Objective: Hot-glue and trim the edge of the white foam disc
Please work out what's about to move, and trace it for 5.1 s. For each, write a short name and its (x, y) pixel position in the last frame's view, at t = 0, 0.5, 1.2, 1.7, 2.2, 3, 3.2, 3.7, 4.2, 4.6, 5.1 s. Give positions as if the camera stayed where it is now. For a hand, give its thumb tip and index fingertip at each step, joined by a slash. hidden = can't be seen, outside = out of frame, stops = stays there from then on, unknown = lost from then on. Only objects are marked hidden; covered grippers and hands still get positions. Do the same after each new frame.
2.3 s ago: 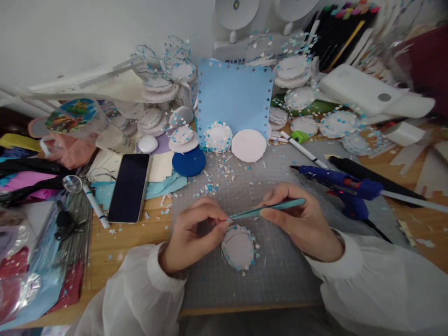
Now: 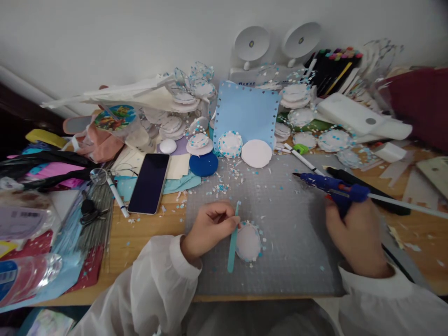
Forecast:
blue hot glue gun: (336, 189) (327, 172) (292, 191) (290, 192) (288, 192) (289, 193) (289, 193) (312, 187) (339, 189) stops
left hand: (243, 217)/(230, 229) (244, 216)/(231, 230) (245, 216)/(233, 231) (244, 217)/(235, 231) (244, 216)/(234, 231) (245, 216)/(237, 232) (245, 215)/(237, 232) (246, 215)/(239, 232) (240, 213)/(238, 229) (237, 212)/(239, 224) (234, 205)/(225, 222)
right hand: (326, 201)/(334, 198) (299, 185)/(314, 195) (282, 202)/(298, 218) (281, 203)/(295, 217) (282, 203)/(296, 217) (283, 203)/(296, 217) (282, 203)/(291, 212) (294, 192)/(306, 187) (327, 204)/(344, 208) (327, 243)/(311, 221) (240, 234)/(231, 230)

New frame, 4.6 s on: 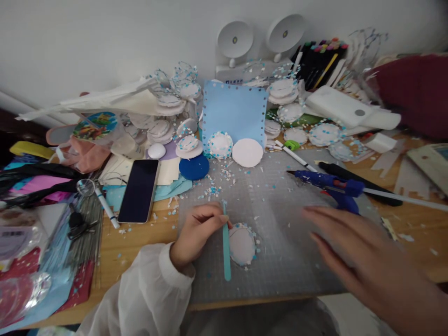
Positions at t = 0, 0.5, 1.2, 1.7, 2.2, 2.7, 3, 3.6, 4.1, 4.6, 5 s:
teal tweezers: (226, 244) (231, 250) (267, 187) (266, 197) (259, 199) (259, 199) (258, 199) (256, 199) (256, 200) (255, 199) (269, 190)
left hand: (228, 216)/(231, 229) (224, 210)/(215, 228) (231, 229)/(225, 238) (237, 232)/(233, 240) (234, 229)/(234, 236) (234, 229)/(233, 236) (233, 229)/(233, 235) (233, 228)/(233, 236) (234, 229)/(233, 236) (234, 229)/(233, 236) (236, 227)/(236, 231)
right hand: (319, 244)/(302, 222) (230, 242)/(221, 237) (259, 191)/(261, 189) (256, 203)/(259, 203) (251, 203)/(254, 201) (252, 202)/(254, 201) (250, 202)/(253, 202) (250, 202)/(251, 201) (250, 203)/(251, 202) (249, 201)/(252, 200) (266, 183)/(268, 185)

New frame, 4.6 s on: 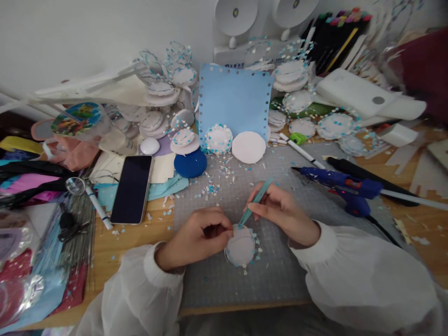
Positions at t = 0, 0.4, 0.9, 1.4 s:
teal tweezers: (255, 201) (272, 190) (272, 185) (270, 188)
left hand: (233, 233)/(231, 240) (235, 231)/(235, 234) (167, 185)/(150, 171) (150, 182)/(118, 181)
right hand: (250, 203)/(252, 201) (268, 182)/(270, 185) (272, 177)/(273, 181) (268, 178)/(272, 182)

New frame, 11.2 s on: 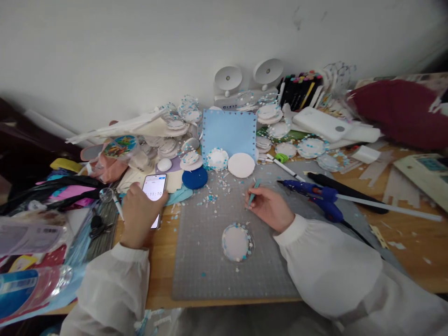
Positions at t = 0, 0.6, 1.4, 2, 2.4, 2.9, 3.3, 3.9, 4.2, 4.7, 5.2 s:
teal tweezers: (253, 193) (253, 194) (251, 196) (243, 204) (253, 195) (246, 199) (245, 215) (242, 220) (243, 217) (243, 217) (269, 200)
white foam disc with beaded wire trim: (236, 242) (236, 242) (236, 242) (236, 242) (236, 242) (236, 242) (236, 242) (229, 247) (225, 241) (225, 240) (238, 223)
left hand: (167, 191)/(141, 185) (167, 191)/(141, 184) (216, 202)/(220, 202) (217, 210)/(214, 212) (202, 201)/(199, 208) (194, 191)/(193, 204) (196, 191)/(196, 201) (190, 187)/(190, 197) (132, 173)/(135, 184) (81, 186)/(80, 188) (197, 204)/(193, 211)
right hand: (250, 190)/(254, 192) (250, 190)/(254, 192) (249, 202)/(250, 197) (238, 213)/(238, 207) (247, 199)/(246, 194) (246, 193)/(246, 198) (243, 212)/(243, 215) (238, 223)/(238, 225) (238, 219)/(238, 223) (239, 218)/(239, 221) (268, 197)/(266, 201)

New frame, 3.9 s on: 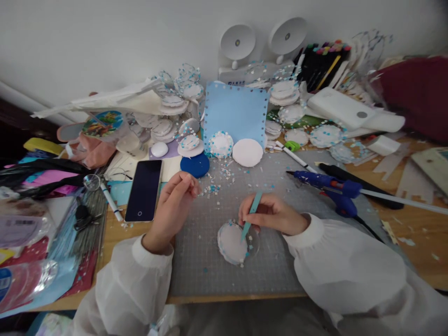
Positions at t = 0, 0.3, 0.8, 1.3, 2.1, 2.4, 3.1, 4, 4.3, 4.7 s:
teal tweezers: (251, 216) (251, 212) (252, 212) (289, 195) (281, 208) (278, 209) (257, 218) (258, 188) (244, 195) (244, 194)
white foam disc with beaded wire trim: (232, 242) (228, 236) (228, 235) (246, 218) (241, 229) (241, 233) (235, 232) (233, 236) stops
left hand: (191, 176)/(191, 188) (116, 157)/(121, 172) (46, 173)/(42, 177) (198, 197)/(193, 203) (165, 173)/(163, 189) (202, 198)/(193, 203) (225, 225)/(218, 235) (215, 205)/(198, 232) (190, 186)/(180, 220) (192, 186)/(183, 219)
right hand: (247, 219)/(245, 221) (247, 215)/(246, 218) (247, 213)/(246, 216) (290, 193)/(284, 197) (280, 208)/(276, 214) (277, 212)/(275, 218) (257, 215)/(253, 220) (247, 188)/(251, 187) (237, 194)/(236, 197) (236, 193)/(235, 196)

